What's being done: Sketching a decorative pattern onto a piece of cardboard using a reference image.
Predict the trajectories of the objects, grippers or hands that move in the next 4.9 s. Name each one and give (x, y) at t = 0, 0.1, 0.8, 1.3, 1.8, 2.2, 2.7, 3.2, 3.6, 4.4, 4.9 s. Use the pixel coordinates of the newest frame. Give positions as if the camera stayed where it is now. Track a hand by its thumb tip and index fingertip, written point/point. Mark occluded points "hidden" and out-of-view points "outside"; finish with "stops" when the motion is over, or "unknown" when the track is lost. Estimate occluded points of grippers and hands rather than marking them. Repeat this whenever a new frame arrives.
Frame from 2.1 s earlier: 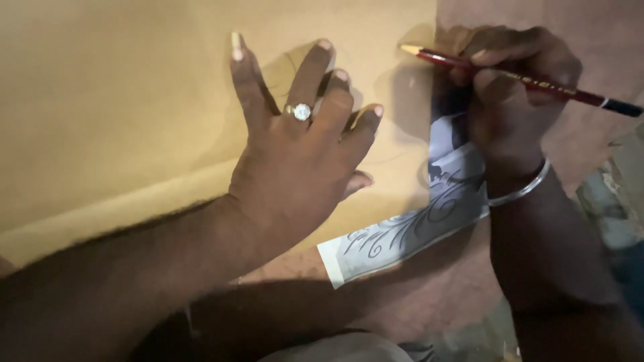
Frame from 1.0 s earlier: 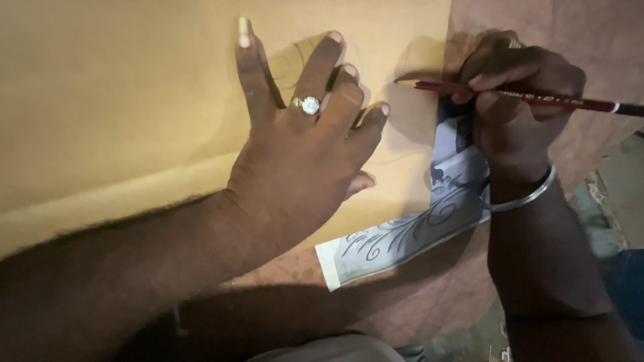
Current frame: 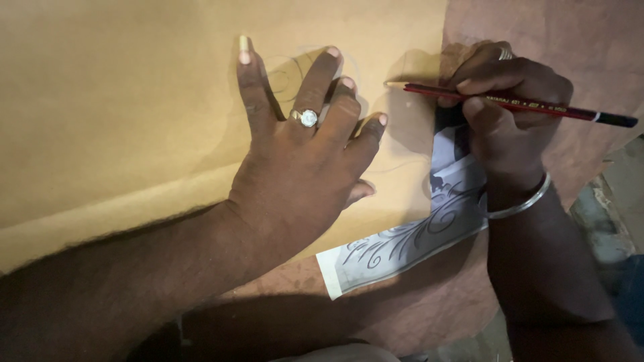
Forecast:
red pencil with black end: (511, 103) (511, 101) (516, 94) (515, 95) (510, 101) (505, 106) (498, 111) (501, 108) (510, 103) (514, 105) (516, 111)
right hand: (471, 103)/(464, 91) (471, 102)/(464, 88) (477, 93)/(475, 77) (479, 89)/(478, 80) (473, 99)/(468, 84) (466, 110)/(461, 92) (458, 112)/(457, 98) (461, 111)/(458, 94) (474, 106)/(466, 86) (480, 110)/(471, 89) (477, 117)/(468, 101)

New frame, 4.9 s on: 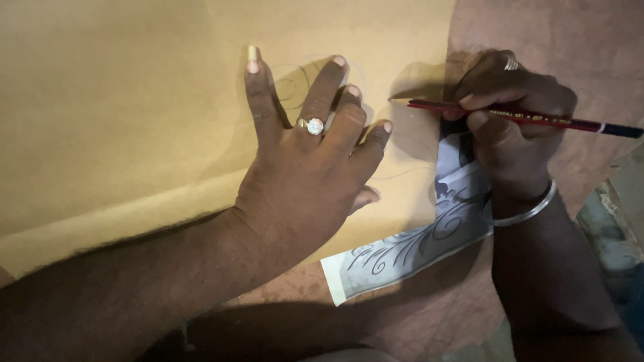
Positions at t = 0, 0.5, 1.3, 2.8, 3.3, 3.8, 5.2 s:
red pencil with black end: (516, 117) (525, 116) (505, 117) hidden hidden hidden (453, 226)
tan cardboard sheet: (215, 119) (215, 119) (215, 119) (215, 119) (215, 119) (215, 119) (235, 111)
printed floral reference sheet: (454, 199) (454, 199) (454, 199) (454, 199) (454, 199) (454, 199) (454, 157)
left hand: (374, 204)/(375, 126) (375, 201)/(380, 126) (374, 204)/(379, 128) (374, 192)/(378, 126) (371, 189)/(384, 122) (385, 176)/(380, 113) (358, 229)/(393, 177)
right hand: (476, 122)/(468, 106) (486, 118)/(474, 105) (463, 112)/(460, 100) unknown

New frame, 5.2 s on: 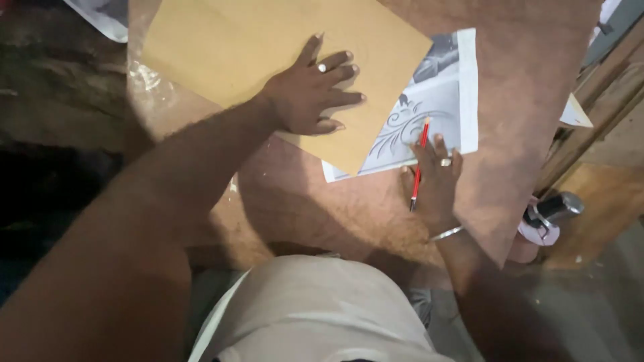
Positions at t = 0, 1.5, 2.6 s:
red pencil with black end: (420, 164) (379, 202) (388, 207)
tan cardboard sheet: (287, 55) (292, 41) (287, 58)
printed floral reference sheet: (418, 109) (407, 147) (403, 149)
left hand: (340, 127)/(361, 95) (371, 132)/(364, 85) (371, 128)/(370, 83)
right hand: (404, 168)/(412, 143) (367, 208)/(369, 196) (375, 213)/(379, 206)

